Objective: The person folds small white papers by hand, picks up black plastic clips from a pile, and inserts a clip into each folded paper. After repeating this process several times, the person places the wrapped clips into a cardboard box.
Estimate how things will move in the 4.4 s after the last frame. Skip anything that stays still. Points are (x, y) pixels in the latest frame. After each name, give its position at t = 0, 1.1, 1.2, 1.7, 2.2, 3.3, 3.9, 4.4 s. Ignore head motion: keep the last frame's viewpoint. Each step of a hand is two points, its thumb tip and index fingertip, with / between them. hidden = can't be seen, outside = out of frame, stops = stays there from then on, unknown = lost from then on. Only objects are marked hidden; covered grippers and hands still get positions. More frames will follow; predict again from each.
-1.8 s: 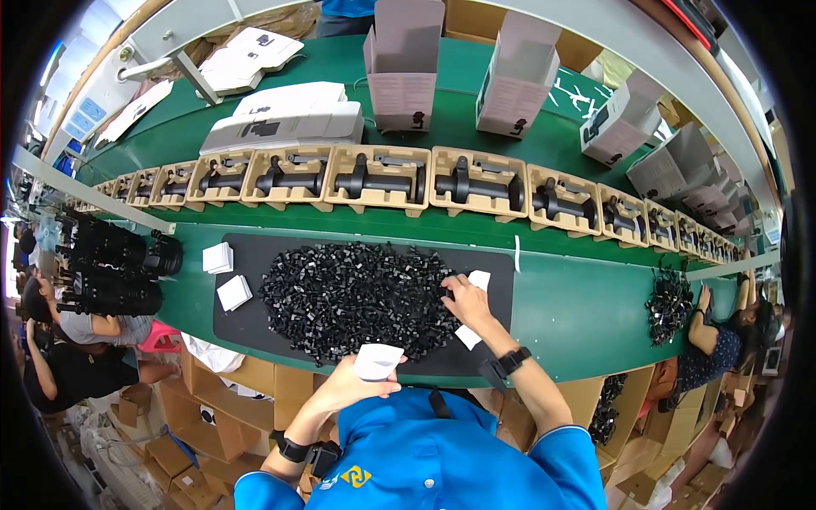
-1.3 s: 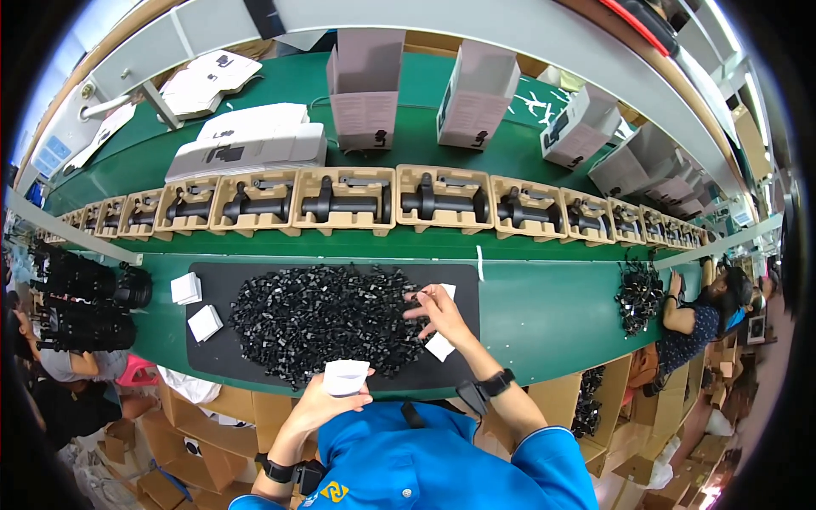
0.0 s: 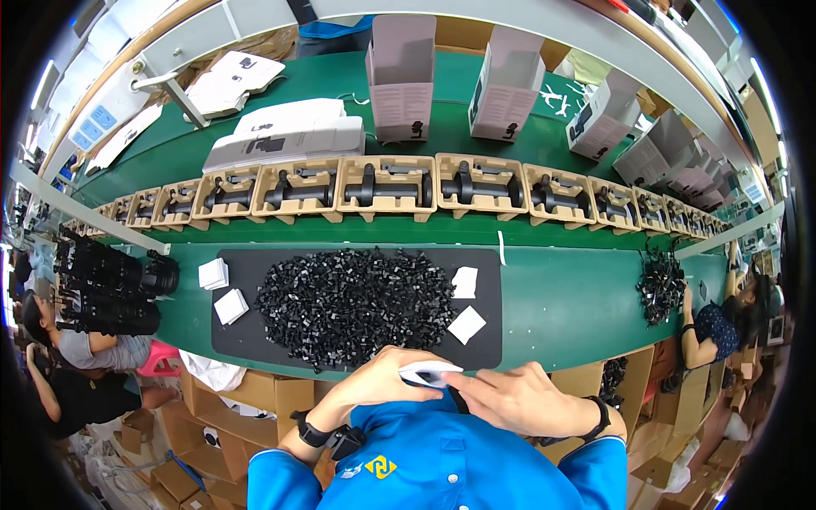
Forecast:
stack of white paper sleeves: (428, 368) (395, 361) (405, 350) (436, 324) (448, 323) (382, 288) (394, 321) (344, 360)
white paper sleeve: (432, 377) (435, 373) (441, 364) (463, 352) (465, 344) hidden hidden hidden
left hand: (441, 397)/(453, 370) (422, 385)/(417, 317) (422, 367)/(422, 306) (453, 347)/(452, 306) (465, 336)/(466, 318) (393, 289)/(396, 287) (404, 326)/(412, 316) (358, 371)/(376, 364)
right hand: (473, 399)/(453, 375) (440, 378)/(435, 361) (453, 370)/(443, 353) (486, 355)/(479, 336) (478, 347)/(478, 343) (574, 208)/(581, 202) (397, 350)/(406, 292) (353, 368)/(358, 361)

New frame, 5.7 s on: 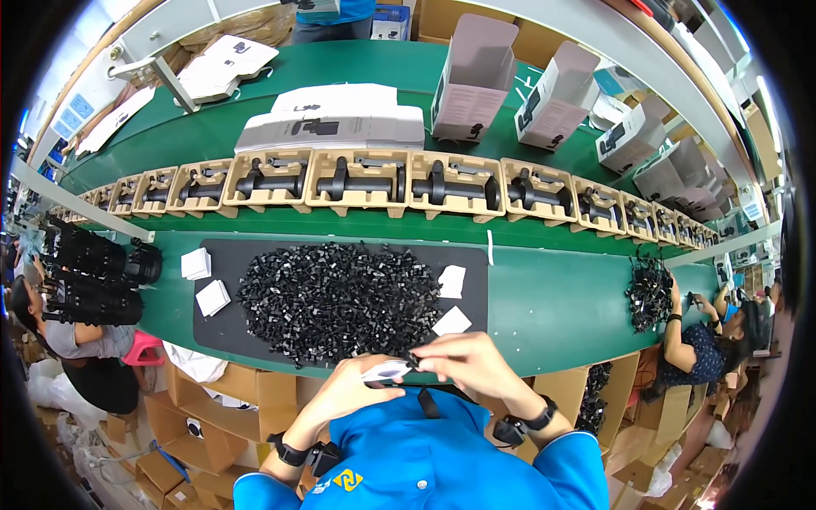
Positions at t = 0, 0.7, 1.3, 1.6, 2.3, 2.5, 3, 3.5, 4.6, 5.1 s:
stack of white paper sleeves: (384, 370) (411, 372) (364, 374) (387, 344) (400, 329) (409, 325) (356, 270) (347, 284) (333, 332) (297, 364)
white paper sleeve: (388, 375) (407, 383) (400, 398) (415, 368) (419, 362) (425, 353) (513, 238) (562, 204) hidden hidden
left hand: (401, 393)/(405, 362) (410, 396)/(430, 339) (395, 399)/(387, 323) (401, 361)/(405, 318) (414, 357)/(418, 309) (427, 353)/(429, 301) (364, 268)/(370, 267) (353, 276)/(360, 276) (342, 339)/(355, 333) (308, 369)/(323, 368)
right hand: (428, 362)/(416, 350) (421, 404)/(423, 390) (413, 396)/(409, 375) (432, 372)/(422, 359) (430, 366)/(428, 359) (434, 356)/(435, 351) (526, 251)/(526, 251) (563, 211)/(569, 214) (350, 356)/(337, 323) (301, 369)/(301, 353)

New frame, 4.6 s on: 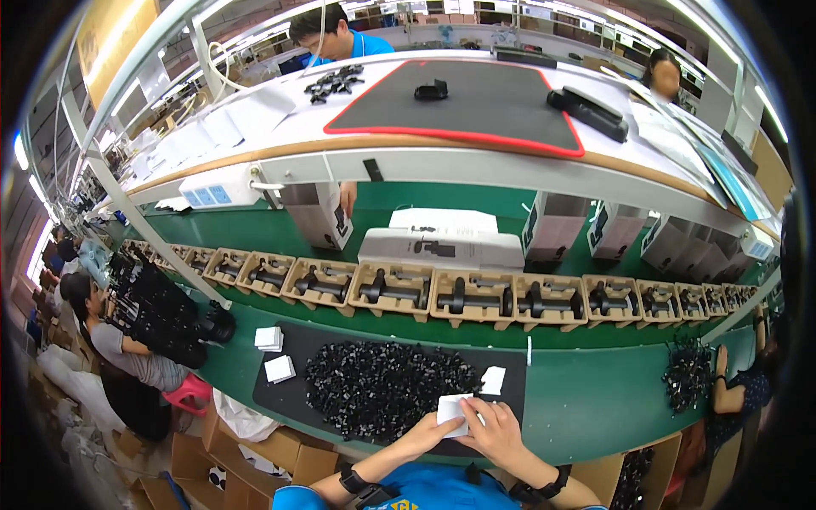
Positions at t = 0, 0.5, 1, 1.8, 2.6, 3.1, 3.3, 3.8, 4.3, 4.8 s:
stack of white paper sleeves: (454, 414) (415, 442) (382, 441) (382, 423) (385, 431) (362, 422) (347, 421) (382, 407) (398, 402) (412, 377)
white paper sleeve: hidden hidden (378, 446) (378, 429) (382, 437) (385, 436) (362, 442) (398, 431) (418, 426) (465, 405)
left hand: (460, 420)/(469, 418) (421, 448)/(432, 449) (389, 466)/(393, 453) (393, 446)/(398, 435) (384, 451)/(401, 435) (375, 441)/(387, 417) (362, 445)/(373, 425) (383, 416)/(399, 403) (408, 421)/(416, 411) (414, 376)/(422, 380)
right hand: (465, 435)/(466, 402) (424, 443)/(426, 429) (442, 425)/(430, 421) (427, 407)/(423, 397) (413, 461)/(395, 440) (402, 449)/(396, 437) (382, 450)/(380, 424) (421, 440)/(401, 425) (428, 425)/(429, 420) (486, 401)/(488, 399)

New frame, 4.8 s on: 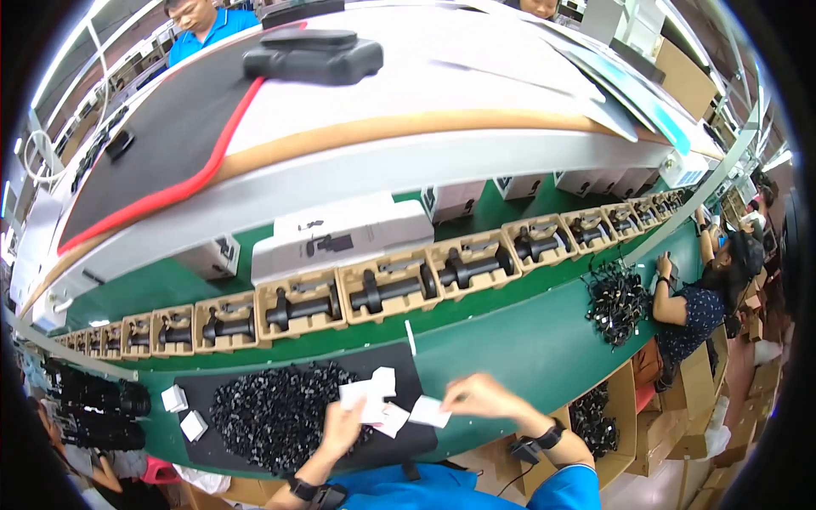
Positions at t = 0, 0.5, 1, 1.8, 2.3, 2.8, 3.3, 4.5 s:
stack of white paper sleeves: (361, 400) (324, 400) (344, 414) (321, 473) (287, 475) (266, 470) (263, 460) (234, 458)
white paper sleeve: (430, 412) (504, 257) hidden hidden hidden hidden hidden hidden
white paper sleeve: hidden hidden hidden hidden (287, 479) (265, 476) (263, 465) (234, 464)
left hand: (363, 399)/(373, 397) (323, 388)/(338, 391) (352, 418)/(360, 406) (331, 474)/(348, 468) (297, 491)/(295, 476) (280, 485)/(281, 474) (278, 474)/(280, 463) (250, 472)/(250, 464)
right hand: (450, 401)/(451, 398) (510, 259)/(513, 262) (433, 357)/(433, 322) (327, 474)/(314, 461) (310, 457)/(306, 452) (319, 415)/(326, 413) (318, 412)/(323, 406) (276, 421)/(274, 416)

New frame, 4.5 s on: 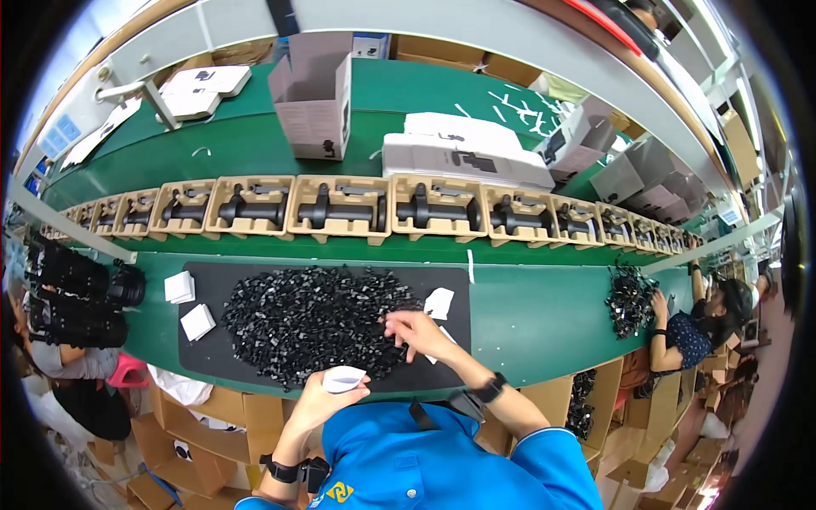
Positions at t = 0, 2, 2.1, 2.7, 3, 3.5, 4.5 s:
stack of white paper sleeves: (344, 375) (369, 351) (369, 352) (380, 344) (397, 338) (336, 315) (349, 345)
white paper sleeve: (342, 382) (388, 390) (390, 390) (395, 378) (409, 359) (555, 223) (549, 220)
left hand: (368, 392)/(366, 381) (383, 377)/(386, 334) (384, 377)/(386, 335) (395, 365)/(401, 345) (398, 345)/(403, 343) (338, 304)/(344, 310) (353, 347)/(363, 345)
right hand: (394, 328)/(386, 323) (426, 391)/(404, 374) (427, 391)/(405, 373) (404, 372)/(403, 366) (414, 362)/(416, 358) (552, 229)/(556, 235) (351, 371)/(360, 315)

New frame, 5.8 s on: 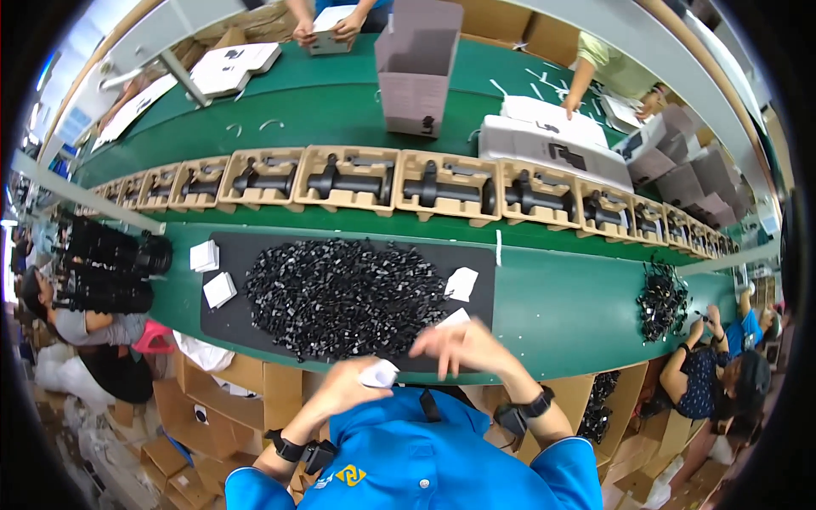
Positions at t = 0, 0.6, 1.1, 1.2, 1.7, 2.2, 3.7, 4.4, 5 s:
stack of white paper sleeves: (380, 371) (334, 361) (357, 368) (360, 370) (363, 363) (356, 350) (351, 279) (383, 319) (318, 351)
white paper sleeve: (376, 377) (306, 362) (325, 374) (324, 379) (335, 384) (356, 375) (572, 200) (567, 192) hidden
left hand: (393, 396)/(388, 378) (353, 383)/(352, 368) (372, 390)/(372, 365) (374, 395)/(377, 367) (371, 392)/(362, 313) (368, 368)/(357, 301) (356, 267)/(366, 269) (390, 323)/(402, 322) (327, 361)/(346, 359)
right hand: (439, 358)/(425, 348) (421, 287)/(421, 282) (380, 375)/(368, 367) (381, 383)/(371, 374) (393, 398)/(393, 386) (400, 371)/(393, 353) (571, 212)/(572, 218) (382, 352)/(391, 289) (318, 373)/(312, 347)

